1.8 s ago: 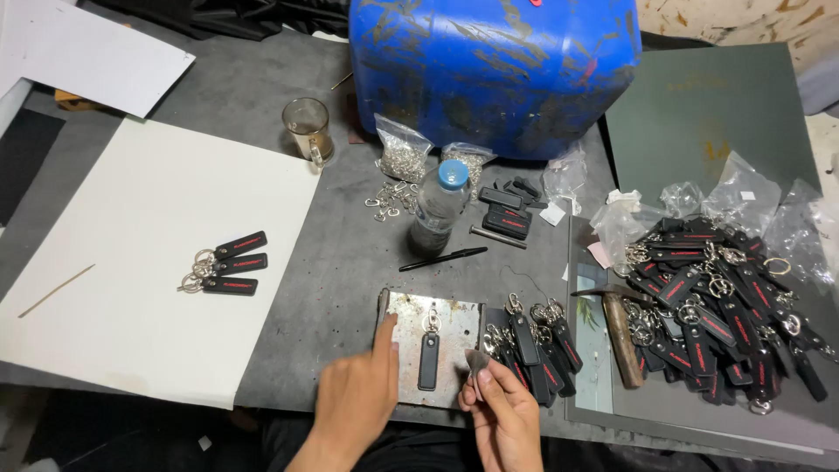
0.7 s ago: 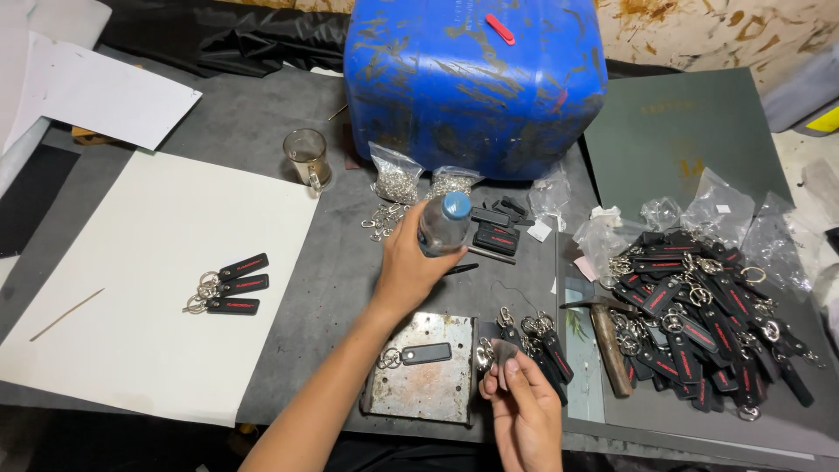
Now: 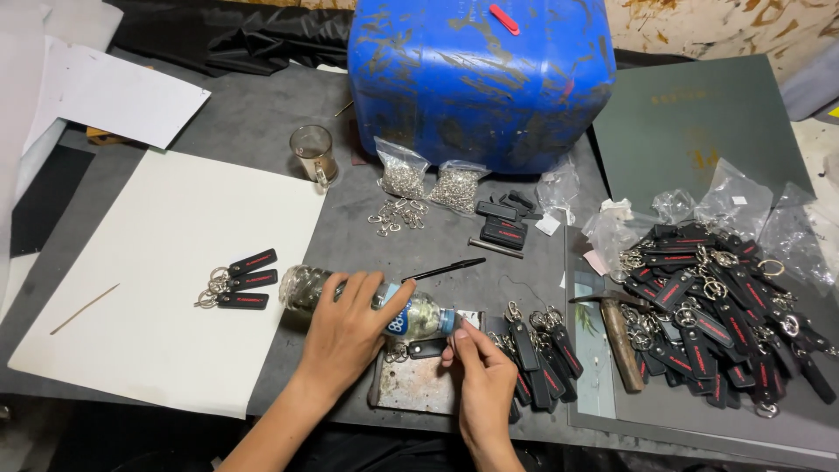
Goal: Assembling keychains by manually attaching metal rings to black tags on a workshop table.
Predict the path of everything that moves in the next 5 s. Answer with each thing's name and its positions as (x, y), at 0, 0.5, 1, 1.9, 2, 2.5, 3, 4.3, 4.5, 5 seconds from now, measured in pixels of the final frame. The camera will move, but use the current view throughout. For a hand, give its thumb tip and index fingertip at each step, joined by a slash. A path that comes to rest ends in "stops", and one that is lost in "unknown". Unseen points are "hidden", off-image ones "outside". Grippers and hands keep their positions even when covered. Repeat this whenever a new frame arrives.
plastic bottle with blue cap: (367, 304) (364, 306) (389, 250) (446, 219) stops
small gray polishing pad: (463, 326) (456, 328) (484, 338) (450, 347) (444, 345) (413, 352) (417, 348) (441, 337) (444, 335) hidden
left hand: (361, 315)/(407, 283) (367, 302)/(409, 287) (414, 275)/(383, 217) (404, 357)/(400, 335) (403, 364)/(402, 348) stops
right hand: (459, 333)/(460, 317) (454, 339)/(452, 320) (490, 347)/(478, 338) (455, 357)/(450, 343) (449, 353)/(449, 337) (424, 363)/(419, 342) (423, 354)/(422, 336) (424, 363)/(425, 344) (453, 339)/(452, 321) (434, 360)/(424, 336)

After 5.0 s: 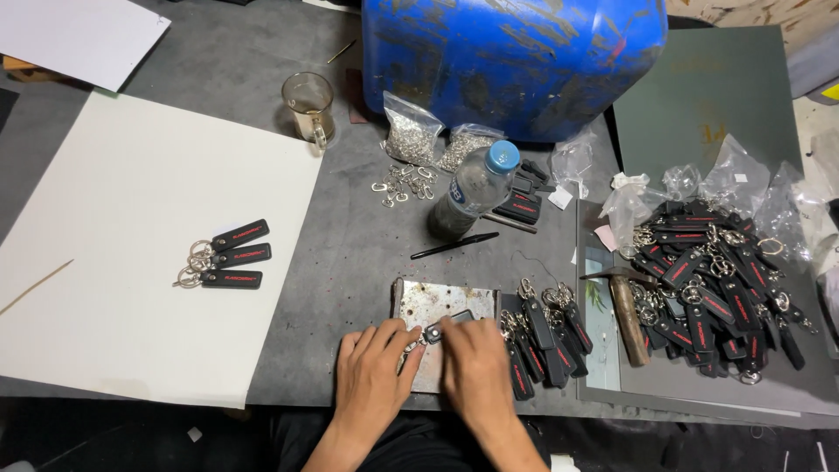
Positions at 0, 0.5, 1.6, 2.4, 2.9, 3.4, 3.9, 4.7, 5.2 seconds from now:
small gray polishing pad: hidden hidden (469, 323) (485, 332) (466, 321) hidden hidden (472, 315) hidden
right hand: (454, 340)/(444, 316) (434, 342)/(429, 329) (463, 333)/(470, 321) (490, 344)/(487, 329) (474, 325)/(473, 309) (434, 342)/(427, 328) (453, 337)/(452, 321) (479, 318)/(479, 305) (459, 332)/(460, 319)

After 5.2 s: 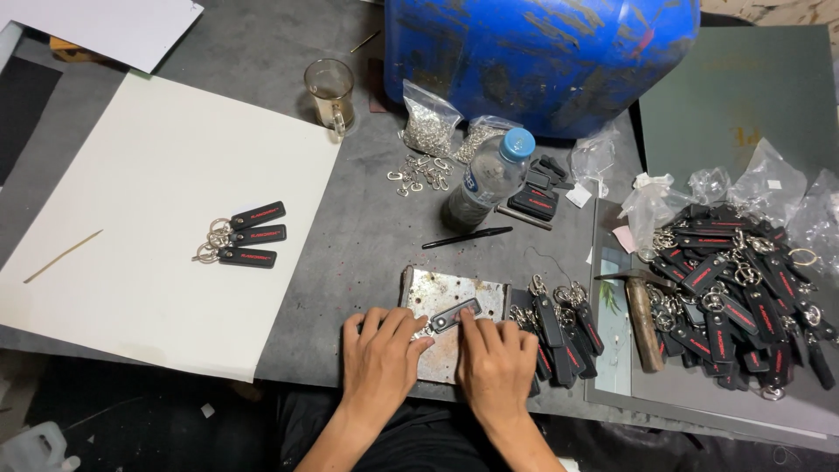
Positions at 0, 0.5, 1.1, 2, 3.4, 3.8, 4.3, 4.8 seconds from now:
small gray polishing pad: hidden hidden hidden hidden (487, 298) (524, 314) (486, 307) (473, 306)
right hand: (462, 322)/(464, 309) (455, 329)/(453, 311) (459, 331)/(455, 311) (451, 330)/(449, 308) (498, 307)/(491, 291) (530, 318)/(524, 304) (495, 313)/(489, 299) (475, 312)/(477, 297)

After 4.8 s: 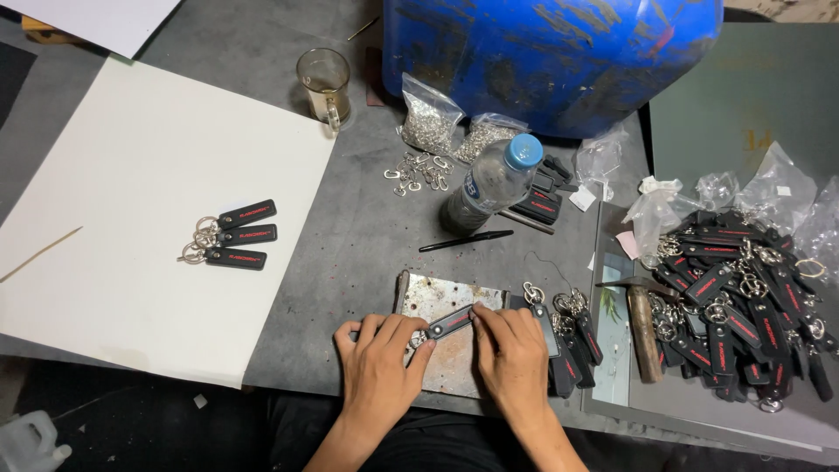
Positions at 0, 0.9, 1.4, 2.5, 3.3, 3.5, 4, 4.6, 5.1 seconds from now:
black tag keychain with metal ring: (444, 324) (444, 325) (443, 325) (446, 324) (448, 321) (443, 322) (449, 316) (445, 322) (388, 300)
small gray polishing pad: (473, 313) (469, 308) (470, 309) hidden hidden hidden hidden (504, 302) (484, 334)
left hand: (430, 341)/(425, 331) (431, 340)/(423, 335) (431, 341)/(422, 333) (429, 348)/(425, 329) (429, 349)/(427, 329) (429, 349)/(426, 330) (429, 348)/(424, 333) (428, 349)/(423, 331) (370, 329)/(364, 311)
right hand: (475, 320)/(477, 305) (480, 314)/(472, 304) (478, 317)/(476, 301) (460, 332)/(456, 313) (451, 342)/(452, 328) (480, 310)/(475, 299) (442, 337)/(436, 316) (510, 309)/(501, 296) (515, 339)/(496, 339)

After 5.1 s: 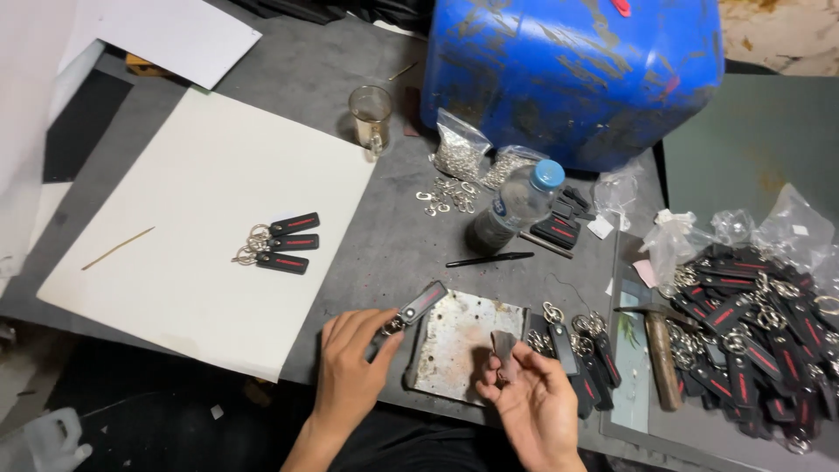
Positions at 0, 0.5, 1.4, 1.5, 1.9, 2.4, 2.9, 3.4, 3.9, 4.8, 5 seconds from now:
plastic bottle with blue cap: (514, 208) (514, 208) (514, 208) (514, 208) (514, 208) (514, 208) (514, 208) (501, 264) (418, 285) (481, 241) (499, 210)
black tag keychain with metal ring: (416, 307) (280, 266) stops
black tag keychain with metal ring: (561, 341) (561, 341) (574, 342) (577, 340) (530, 326) (463, 309) (467, 329) stops
small gray polishing pad: (503, 346) (474, 349) (587, 410) (591, 417) (576, 407) (535, 385) (533, 347) (558, 323) (517, 320) (528, 332) (525, 339)
left hand: (399, 332)/(395, 314) (247, 276)/(244, 248) (575, 377)/(579, 346) (577, 370)/(568, 356) (515, 307)/(516, 316) (456, 335)/(457, 311) (514, 267)/(480, 198) (531, 297)/(520, 232) (431, 319)/(477, 273) (507, 273)/(496, 209) (532, 237)/(512, 175)
right hand: (533, 353)/(515, 352) (481, 349)/(466, 343) (596, 413)/(591, 398) (602, 422)/(596, 406) (589, 412)/(587, 396) (543, 394)/(543, 367) (534, 360)/(538, 340) (562, 335)/(559, 318) (516, 332)/(513, 310) (535, 346)/(526, 321) (534, 349)/(526, 325)

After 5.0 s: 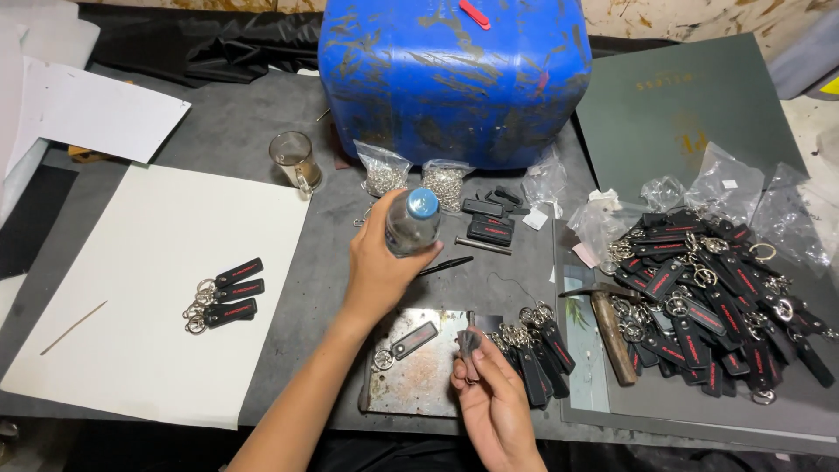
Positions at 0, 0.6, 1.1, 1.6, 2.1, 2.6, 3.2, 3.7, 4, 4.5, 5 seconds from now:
small gray polishing pad: (468, 344) (457, 345) hidden hidden hidden hidden hidden hidden hidden hidden (439, 355)
left hand: (440, 246)/(407, 192) (390, 300)/(381, 275) (388, 366)/(386, 352) (387, 368)/(379, 355) (393, 372)/(378, 357) (392, 370)/(380, 360) (392, 374)/(381, 358) (391, 372)/(378, 359) (389, 372)/(377, 359) (391, 371)/(378, 360) (385, 366)/(386, 368)
right hand: (475, 353)/(468, 330) (461, 355)/(456, 338) (433, 346)/(418, 331) (391, 362)/(385, 345) (416, 358)/(403, 341) (398, 376)/(395, 355) (434, 343)/(419, 325) (403, 357)/(388, 342) (402, 358)/(391, 340) (399, 374)/(399, 352) (448, 364)/(440, 351)

